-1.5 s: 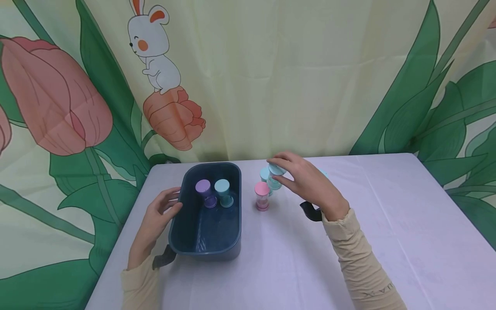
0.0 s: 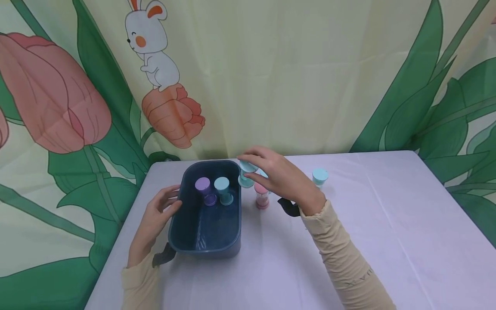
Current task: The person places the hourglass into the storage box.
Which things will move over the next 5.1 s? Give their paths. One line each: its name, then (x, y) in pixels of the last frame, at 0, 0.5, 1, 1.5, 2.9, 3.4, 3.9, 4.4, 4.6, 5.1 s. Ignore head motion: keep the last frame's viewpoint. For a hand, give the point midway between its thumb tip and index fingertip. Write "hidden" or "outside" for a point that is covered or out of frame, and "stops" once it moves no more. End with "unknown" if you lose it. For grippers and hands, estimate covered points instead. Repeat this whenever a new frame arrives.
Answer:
light blue hourglass: (247, 174) (238, 175) (228, 181) (227, 187) (225, 202) stops
right hand: (245, 170) (235, 172) (225, 177) (222, 183) (220, 200) (219, 202) (220, 206) (220, 205) (221, 203) (229, 194)

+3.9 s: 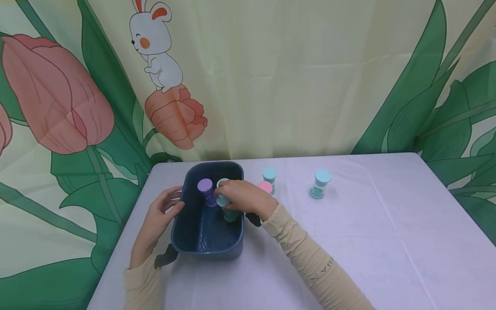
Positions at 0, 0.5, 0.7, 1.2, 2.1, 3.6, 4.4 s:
right hand: (223, 207) (223, 206) (223, 204) (231, 195) (258, 190) stops

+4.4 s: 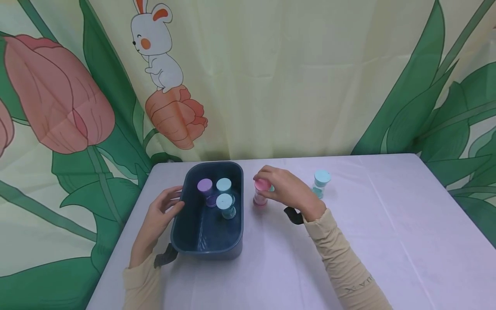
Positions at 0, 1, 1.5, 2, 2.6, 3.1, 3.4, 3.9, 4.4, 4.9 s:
pink hourglass: (261, 192) (257, 187) (252, 181) (246, 180) (235, 180) (225, 180) (220, 181) (214, 184) (207, 189) (204, 193)
right hand: (260, 189) (257, 181) (253, 176) (246, 173) (234, 174) (224, 174) (217, 175) (209, 180) (203, 186) (198, 190)

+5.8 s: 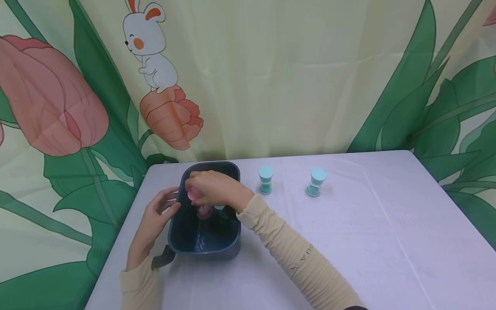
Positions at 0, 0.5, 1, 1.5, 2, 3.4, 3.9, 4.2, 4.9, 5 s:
right hand: (192, 198) (192, 204) (191, 208) (195, 210) (194, 207) (215, 190) (231, 185) (239, 180) (257, 174) (259, 174)

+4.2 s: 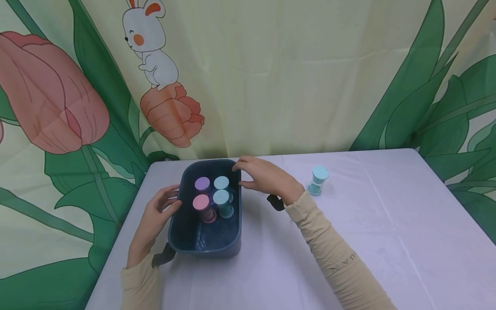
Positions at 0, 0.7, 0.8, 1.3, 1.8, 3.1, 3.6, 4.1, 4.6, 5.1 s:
light blue hourglass: (266, 177) (266, 177) (266, 177) (268, 177) (267, 176) (264, 175) (260, 173) (258, 171) (256, 172) (252, 174)
right hand: (240, 179) (258, 173) (260, 173) (264, 175) (265, 175) (259, 170) (256, 168) (252, 167) (248, 166) (244, 166)

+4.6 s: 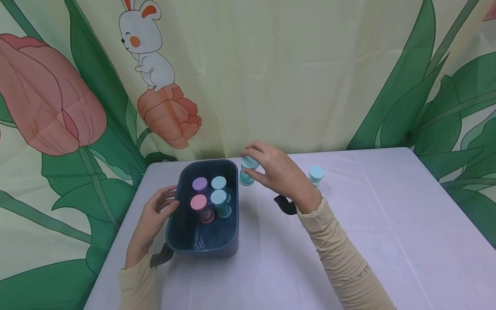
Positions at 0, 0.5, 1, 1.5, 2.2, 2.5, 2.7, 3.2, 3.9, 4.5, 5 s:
light blue hourglass: (248, 171) (243, 172) (236, 180) (231, 186) (224, 195) (223, 200) (223, 204) (223, 208) (225, 214) (223, 218) (221, 221)
right hand: (245, 166) (240, 166) (231, 174) (225, 181) (219, 191) (217, 196) (217, 200) (218, 205) (218, 210) (216, 216) (214, 220)

